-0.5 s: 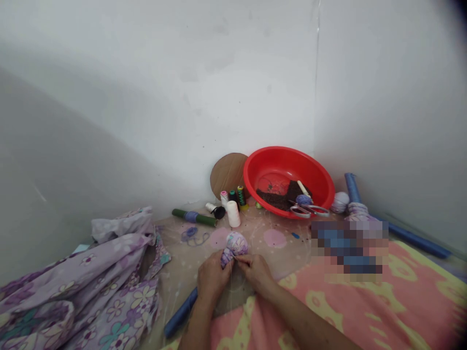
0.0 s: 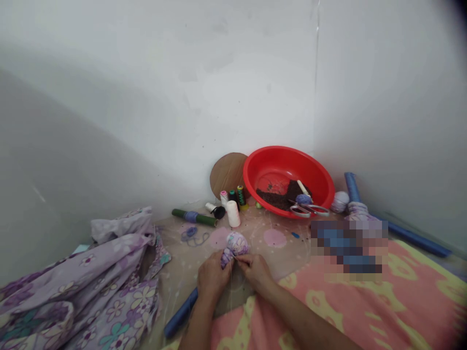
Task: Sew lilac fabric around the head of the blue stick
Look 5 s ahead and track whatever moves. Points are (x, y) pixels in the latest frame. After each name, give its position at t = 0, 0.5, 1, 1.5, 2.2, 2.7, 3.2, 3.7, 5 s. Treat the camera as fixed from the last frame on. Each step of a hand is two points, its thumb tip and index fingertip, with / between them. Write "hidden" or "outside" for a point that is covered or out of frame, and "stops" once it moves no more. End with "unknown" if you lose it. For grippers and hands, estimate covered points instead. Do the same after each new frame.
sewing needle with thread: (235, 257) hidden hidden hidden hidden hidden hidden hidden (276, 208)
right hand: (240, 262)/(232, 257) (240, 261)/(233, 261) (238, 259)/(235, 262) (239, 259)/(236, 261) (246, 261)/(241, 255) (238, 253)/(234, 250) (233, 250)/(232, 246) (230, 251)/(229, 248) (281, 212)/(278, 209)

